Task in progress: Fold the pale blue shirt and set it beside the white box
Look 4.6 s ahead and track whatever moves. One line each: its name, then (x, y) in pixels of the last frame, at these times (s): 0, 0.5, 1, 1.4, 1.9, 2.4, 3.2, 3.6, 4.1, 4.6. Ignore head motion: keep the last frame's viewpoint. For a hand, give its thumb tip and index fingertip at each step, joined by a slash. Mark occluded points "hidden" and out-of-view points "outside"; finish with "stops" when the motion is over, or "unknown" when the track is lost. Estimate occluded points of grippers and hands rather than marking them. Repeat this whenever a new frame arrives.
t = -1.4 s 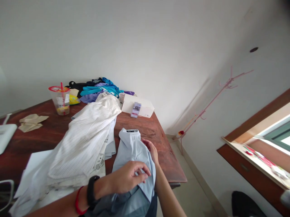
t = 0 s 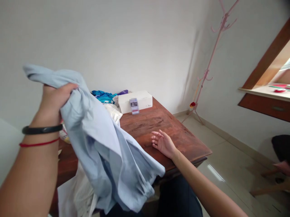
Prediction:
pale blue shirt: (106, 142) (116, 154) (118, 152) (116, 146) stops
left hand: (83, 84)/(77, 80) (116, 120)/(109, 116) (113, 122)/(109, 117) (121, 120)/(121, 113) (133, 133)/(136, 133) stops
right hand: (158, 131)/(153, 133) (153, 135)/(150, 136) (135, 125)/(136, 127) (137, 128)/(137, 131) (137, 130)/(135, 132) (139, 132)/(136, 134) stops

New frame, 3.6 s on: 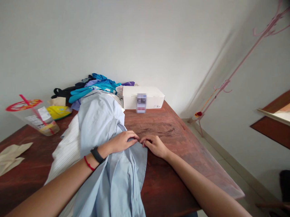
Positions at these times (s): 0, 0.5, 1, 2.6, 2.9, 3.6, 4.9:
pale blue shirt: (111, 158) (111, 158) (111, 158) (128, 153) (127, 151) (146, 160) (145, 176)
left hand: (137, 140)/(140, 141) (136, 140)/(140, 141) (136, 140)/(139, 140) (89, 106)/(81, 105) (91, 105)/(91, 106) (81, 111)/(78, 108) (145, 192)/(152, 192)
right hand: (145, 142)/(141, 145) (145, 142)/(140, 145) (144, 142)/(140, 145) (157, 130)/(156, 129) (150, 134)/(149, 130) (188, 140)/(185, 131) (195, 216)/outside

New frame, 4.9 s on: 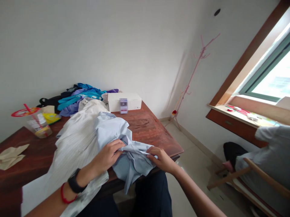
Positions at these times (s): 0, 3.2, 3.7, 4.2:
pale blue shirt: (123, 145) (122, 158) (124, 158) (125, 155)
left hand: (122, 149)/(127, 150) (61, 149)/(62, 135) (121, 128)/(118, 131) (123, 126)/(123, 124)
right hand: (147, 155)/(145, 160) (160, 130)/(158, 129) (134, 130)/(136, 131) (138, 120)/(141, 122)

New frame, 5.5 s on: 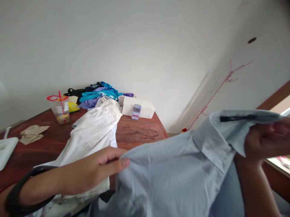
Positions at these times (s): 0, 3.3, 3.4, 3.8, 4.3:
pale blue shirt: (179, 181) (140, 161) (140, 159) (139, 159) (140, 161)
right hand: (262, 122)/(261, 113) (149, 127)/(150, 130) (149, 127)/(150, 129) (149, 124)/(149, 125) unknown

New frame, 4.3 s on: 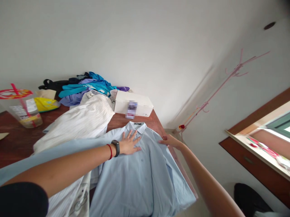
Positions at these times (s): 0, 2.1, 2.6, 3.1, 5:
pale blue shirt: (134, 172) (132, 173) (130, 174) (130, 177) (136, 173)
left hand: (142, 148)/(141, 136) (141, 146)/(141, 134) (117, 116)/(124, 119) (113, 133)/(109, 140) (161, 141)/(157, 137)

